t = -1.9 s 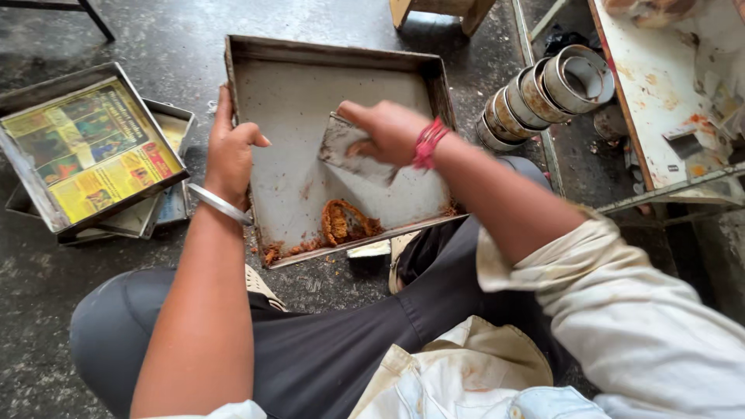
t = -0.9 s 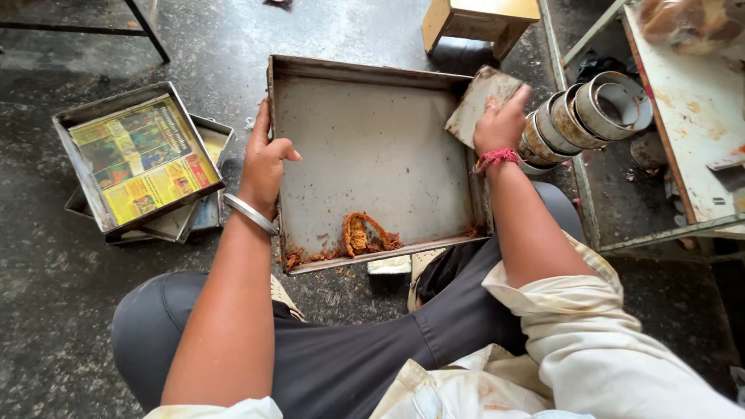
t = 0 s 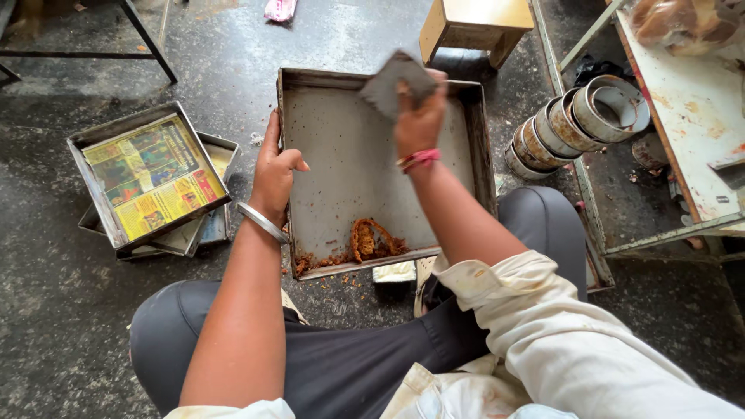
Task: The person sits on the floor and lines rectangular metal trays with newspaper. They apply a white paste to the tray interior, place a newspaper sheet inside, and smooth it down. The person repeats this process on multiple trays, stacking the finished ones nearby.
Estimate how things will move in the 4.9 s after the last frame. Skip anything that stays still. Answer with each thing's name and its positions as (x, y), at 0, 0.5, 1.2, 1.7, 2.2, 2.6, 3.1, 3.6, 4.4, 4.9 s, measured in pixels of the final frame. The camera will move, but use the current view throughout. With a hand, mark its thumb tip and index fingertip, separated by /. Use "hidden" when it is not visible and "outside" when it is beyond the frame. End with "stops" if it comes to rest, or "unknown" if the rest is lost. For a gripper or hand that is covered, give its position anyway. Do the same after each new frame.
large rectangular metal tray: (378, 171) (388, 170) (374, 166) (352, 169) (355, 168) (358, 173) (359, 166) (301, 169) (296, 158) (322, 163)
flat metal scraper: (396, 86) (488, 61) (447, 63) (429, 118) hidden hidden hidden (368, 127) (420, 114) (426, 118)
brown baked crust scraps: (371, 240) (371, 240) (371, 240) (371, 240) (358, 250) (374, 258) (330, 142) stops
left hand: (300, 163)/(282, 110) (298, 171)/(276, 106) (281, 169)/(255, 111) (269, 148)/(250, 121) (236, 143)/(249, 121) (244, 142)/(249, 116) (264, 139)/(263, 115) (237, 155)/(199, 98) (272, 153)/(260, 143) (321, 192)/(330, 156)
right hand: (411, 81)/(426, 73) (483, 60)/(497, 49) (432, 60)/(452, 35) (417, 104)/(432, 70) (307, 226)/(293, 221) (356, 258)/(340, 263) (310, 256)/(305, 255) (380, 118)/(370, 113) (419, 108)/(420, 104) (423, 114)/(419, 108)

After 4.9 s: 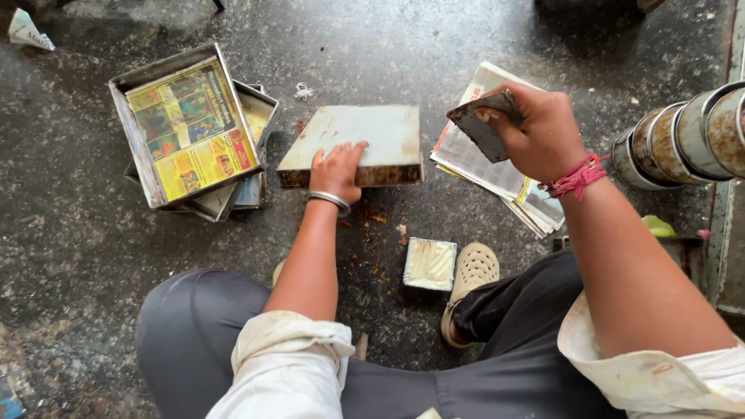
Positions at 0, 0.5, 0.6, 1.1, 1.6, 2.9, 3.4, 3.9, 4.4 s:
large rectangular metal tray: (355, 143) (268, 85) (272, 58) (350, 85) (203, 57) (291, 171) (280, 151) (268, 127) (298, 126)
flat metal scraper: (487, 123) (491, 117) (488, 117) (494, 110) (487, 110) (460, 194) stops
left hand: (351, 176)/(366, 135) (263, 115)/(238, 101) (282, 106)/(250, 83) (348, 131)/(338, 99) (153, 114)/(163, 109) (235, 149)/(218, 153) unknown
right hand: (485, 108)/(480, 99) (490, 105)/(490, 95) (488, 105)/(488, 96) (497, 103)/(495, 93) (488, 90)/(494, 85) (430, 222)/(421, 212) (434, 231)/(431, 221) (448, 188)/(452, 185) (446, 146)/(460, 133)

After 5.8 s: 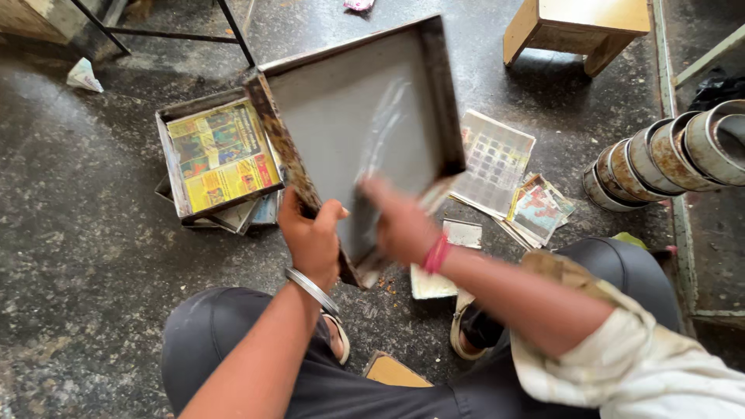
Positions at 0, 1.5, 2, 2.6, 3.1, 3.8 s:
large rectangular metal tray: (359, 140) (374, 140) (365, 164) (384, 153) (387, 151) (396, 138)
left hand: (335, 203)/(324, 187) (312, 187)/(308, 170) (287, 177)/(283, 157) (307, 160)/(300, 145) (310, 167)/(303, 140) (339, 164)/(330, 138)
right hand: (395, 213)/(365, 177) (376, 240)/(361, 231) (419, 220)/(408, 208) (382, 278)/(341, 260) (451, 207)/(433, 189) (427, 235)/(419, 206)

